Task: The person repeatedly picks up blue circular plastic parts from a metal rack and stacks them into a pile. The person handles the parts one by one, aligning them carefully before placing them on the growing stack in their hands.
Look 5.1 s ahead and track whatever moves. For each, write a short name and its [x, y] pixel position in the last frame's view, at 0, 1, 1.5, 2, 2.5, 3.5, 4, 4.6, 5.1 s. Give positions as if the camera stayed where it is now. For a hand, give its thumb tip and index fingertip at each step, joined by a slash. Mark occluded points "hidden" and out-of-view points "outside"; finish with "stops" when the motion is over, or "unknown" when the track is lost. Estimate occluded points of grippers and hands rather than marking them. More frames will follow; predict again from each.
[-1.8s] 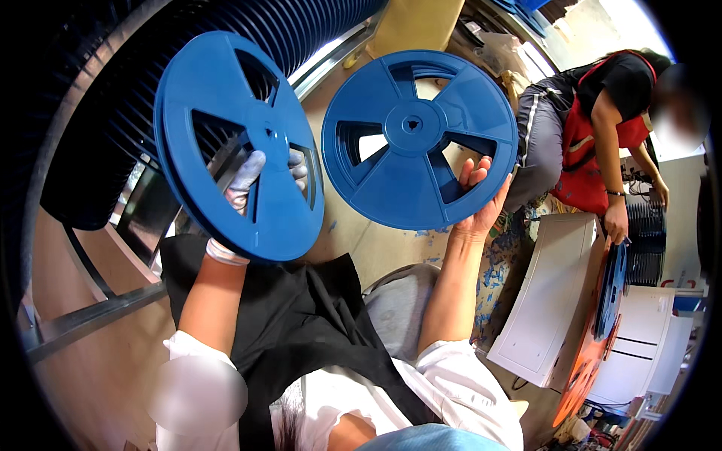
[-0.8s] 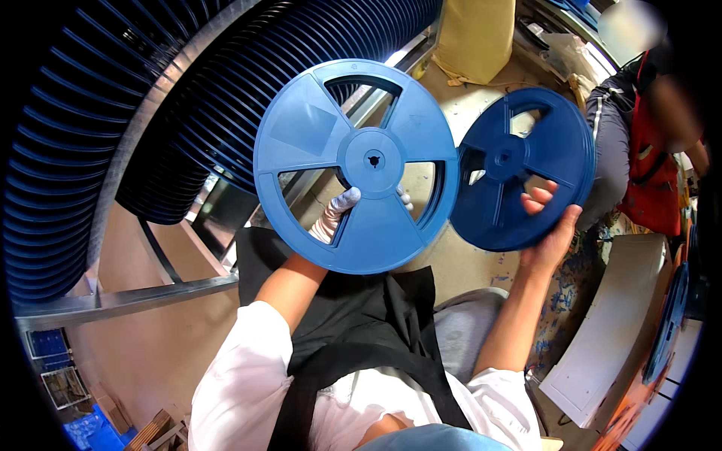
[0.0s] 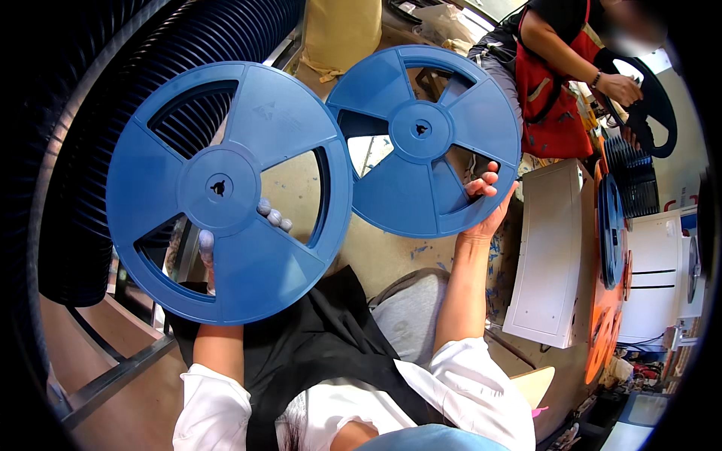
blue plastic reel: [424, 138] [332, 153] [416, 134] [408, 138] [269, 180] [397, 145] [358, 119] [199, 260] [236, 285]
stack of blue plastic reels: [228, 192] [242, 192] [232, 200] [238, 197] [206, 215] [253, 189] [216, 241] [192, 330] [238, 296]
left hand: [198, 241]/[251, 193] [268, 210]/[262, 195] [224, 228]/[270, 194] [237, 214]/[279, 187] [274, 221]/[291, 195] [243, 225]/[285, 189] [204, 260]/[231, 217] [198, 317]/[208, 284] [232, 316]/[239, 290]
right hand: [517, 182]/[493, 162] [439, 180]/[387, 166] [492, 166]/[459, 146] [487, 170]/[449, 147] [276, 316]/[271, 261] [481, 159]/[446, 142] [314, 203]/[333, 163] [293, 348]/[255, 287] [288, 405]/[241, 365]

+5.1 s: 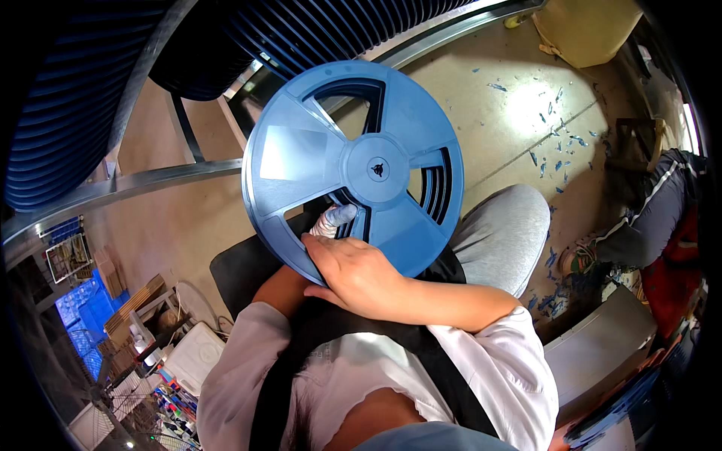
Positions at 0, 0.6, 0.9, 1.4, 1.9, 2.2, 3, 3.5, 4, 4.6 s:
blue plastic reel: [361, 171] [447, 196] [398, 181] [286, 107] [254, 56] [261, 54] stops
stack of blue plastic reels: [352, 175] [312, 197] [316, 198] [340, 190] [346, 186] [344, 184] [309, 192] [291, 174] [417, 142] [318, 181]
left hand: [334, 188]/[355, 169] [336, 199]/[352, 181] [338, 202]/[353, 190] [358, 198]/[365, 191] [356, 196]/[363, 190] [358, 193]/[367, 187] [332, 197]/[348, 178] [321, 190]/[338, 179] [376, 226]/[363, 186] [311, 204]/[320, 187]
right hand: [317, 290]/[311, 235] [530, 238]/[504, 211] [489, 285]/[475, 280] [364, 158]/[357, 146] [304, 111]/[304, 100] [282, 81]/[266, 81] [296, 139]/[287, 130] [308, 238]/[305, 184] [387, 194]/[382, 190] [339, 239]/[333, 180]

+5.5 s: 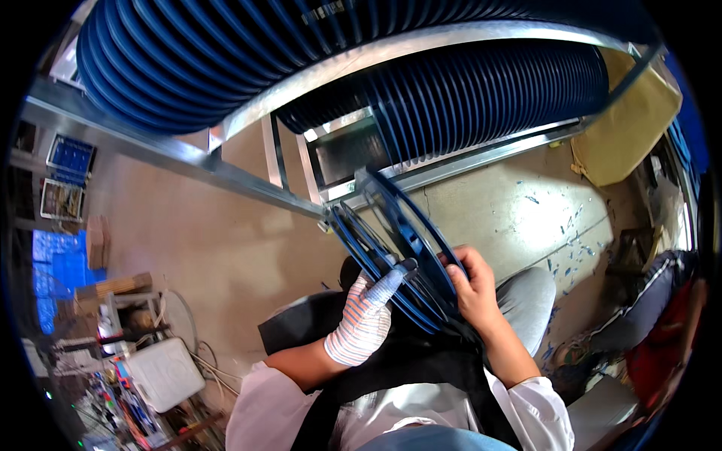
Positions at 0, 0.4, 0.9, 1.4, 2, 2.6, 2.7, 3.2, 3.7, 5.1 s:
stack of blue plastic reels: [384, 268] [378, 258] [370, 253] [368, 252] [362, 242] [356, 244] [355, 242] [356, 229] [368, 166] [366, 135]
blue plastic reel: [413, 239] [388, 151] [371, 117] [369, 123] hidden hidden hidden hidden hidden hidden
blue plastic reel: hidden hidden hidden hidden [389, 176] [363, 122] [362, 125] [362, 125] hidden hidden
left hand: [398, 274]/[399, 258] [399, 273]/[397, 255] [389, 265]/[387, 247] [383, 262]/[378, 243] [391, 261]/[381, 236] [382, 259]/[375, 233] [380, 259]/[373, 233] [392, 264]/[377, 233] [379, 256]/[371, 223] [408, 234]/[415, 216]
right hand: [444, 267]/[444, 262] [422, 197]/[423, 188] [384, 140]/[395, 112] [412, 281]/[403, 260] [435, 225]/[423, 212] [377, 151]/[386, 123] [382, 167]/[393, 137] [386, 302]/[381, 266] [410, 218]/[395, 204] [455, 261]/[461, 239]

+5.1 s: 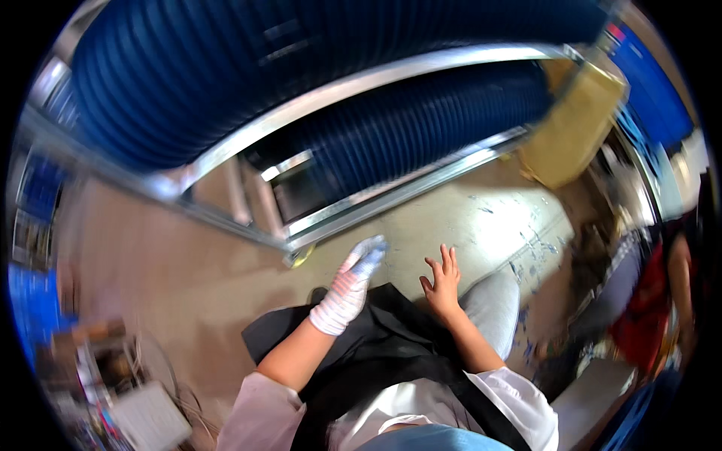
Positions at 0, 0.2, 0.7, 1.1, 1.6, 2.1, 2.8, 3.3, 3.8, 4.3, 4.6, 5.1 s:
stack of blue plastic reels: hidden [633, 421] [633, 421] [624, 431] [612, 440] [614, 443] [616, 448] hidden [514, 291] [474, 281] [472, 273] [470, 246]
left hand: [373, 258]/[377, 242] [400, 256]/[399, 246] [396, 257]/[396, 250] [399, 258]/[398, 252] [401, 260]/[402, 254] [399, 258]/[400, 252] [410, 262]/[412, 254] [429, 269]/[430, 261] [461, 242]/[473, 250] [413, 223]/[432, 230] [392, 224]/[412, 228] [359, 221]/[380, 215]
right hand: [421, 280]/[424, 259] [479, 271]/[491, 257] [617, 405]/[638, 417] outside/[616, 449] outside outside unknown

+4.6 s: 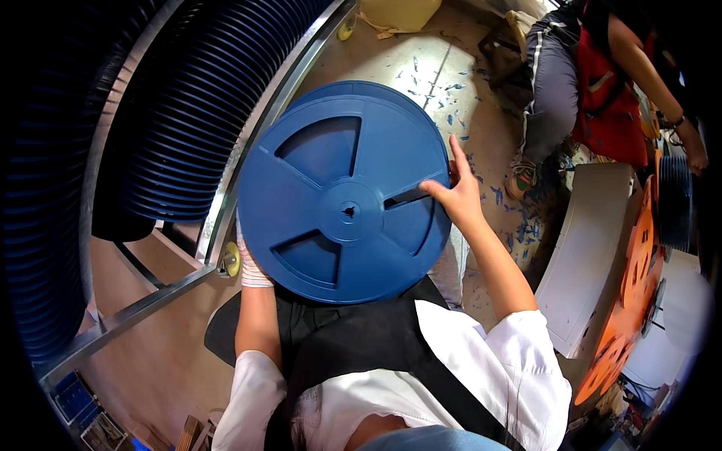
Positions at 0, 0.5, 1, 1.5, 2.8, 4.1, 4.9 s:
stack of blue plastic reels: [345, 196] [308, 182] [347, 157] [390, 162] [300, 200] [307, 170] [280, 217]
blue plastic reel: hidden hidden hidden hidden hidden [403, 70] [332, 103]
left hand: [242, 211]/[266, 194] [212, 240]/[228, 212] [181, 215]/[207, 193] [193, 217]/[214, 198] [284, 199]/[285, 138] [243, 173]/[233, 129] [239, 252]/[195, 218]
right hand: [418, 188]/[450, 139] [389, 134]/[399, 98] [430, 111]/[424, 99] [464, 92]/[451, 95] [296, 154]/[273, 143] [478, 128]/[462, 129] [390, 114]/[387, 119]

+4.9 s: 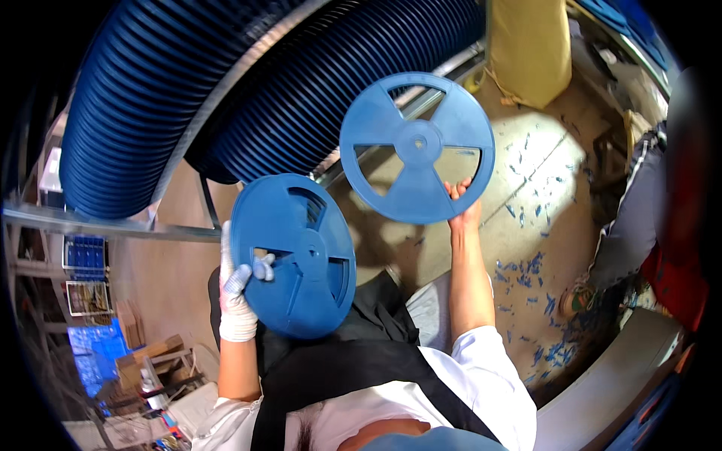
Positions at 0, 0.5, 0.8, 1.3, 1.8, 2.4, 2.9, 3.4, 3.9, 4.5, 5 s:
stack of blue plastic reels: [293, 255] [307, 277] [315, 286] [278, 304] [260, 287] [257, 268] [284, 258] [265, 269] [283, 280] [316, 302] [307, 292]
blue plastic reel: [417, 147] [436, 138] [311, 165] [245, 188] [238, 166] [241, 172] [241, 172] [241, 172] [241, 172] hidden hidden
blue plastic reel: hidden hidden hidden hidden hidden hidden hidden [374, 205] [405, 134] [270, 193] [227, 192]
left hand: [247, 269]/[233, 223] [300, 278]/[311, 234] [317, 318]/[336, 277] [280, 337]/[287, 298] [269, 313]/[271, 267] [259, 283]/[254, 234] [271, 267]/[257, 224] [271, 287]/[259, 238] [281, 312]/[279, 260] [315, 341]/[329, 313] [312, 336]/[327, 300]
right hand: [470, 179]/[465, 183] [532, 192]/[508, 203] [381, 203]/[381, 208] [256, 196]/[260, 195] [233, 161]/[235, 154] [307, 312]/[318, 288] [327, 304]/[324, 287] [439, 218]/[440, 225] [489, 189]/[476, 190] [306, 200]/[309, 205] [241, 196]/[239, 187]

